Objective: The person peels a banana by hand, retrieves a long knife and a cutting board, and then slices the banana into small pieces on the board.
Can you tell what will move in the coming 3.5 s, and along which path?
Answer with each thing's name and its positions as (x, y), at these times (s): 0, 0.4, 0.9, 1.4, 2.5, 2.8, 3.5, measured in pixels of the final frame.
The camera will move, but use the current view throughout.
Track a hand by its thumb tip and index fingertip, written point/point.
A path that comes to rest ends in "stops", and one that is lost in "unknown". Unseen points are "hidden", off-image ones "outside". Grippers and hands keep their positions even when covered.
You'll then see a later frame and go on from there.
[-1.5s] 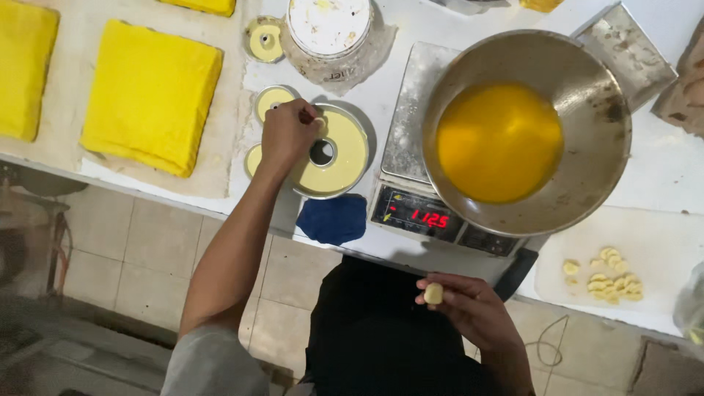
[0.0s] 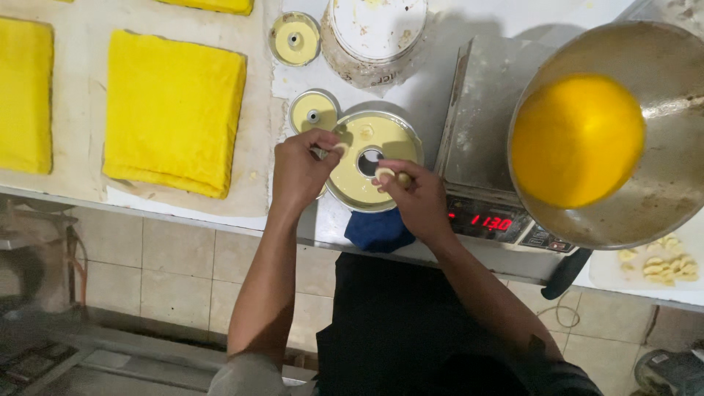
stack of banana slices: (400, 178) (420, 236) (419, 234) (393, 204) (396, 220) (391, 213) (395, 233)
banana slice: (384, 175) (405, 235) (397, 233) (352, 180) (349, 164) (349, 164) hidden
left hand: (340, 159)/(341, 149) (346, 154)/(349, 149) (357, 178)/(364, 172) (348, 191)/(348, 186) (378, 240)/(389, 222) (364, 232)/(372, 215) (336, 183)/(338, 179)
right hand: (380, 183)/(381, 169) (402, 242)/(399, 227) (398, 243)/(401, 231) (376, 207)/(374, 194) (376, 230)/(389, 218) (370, 220)/(382, 216) (393, 237)/(395, 223)

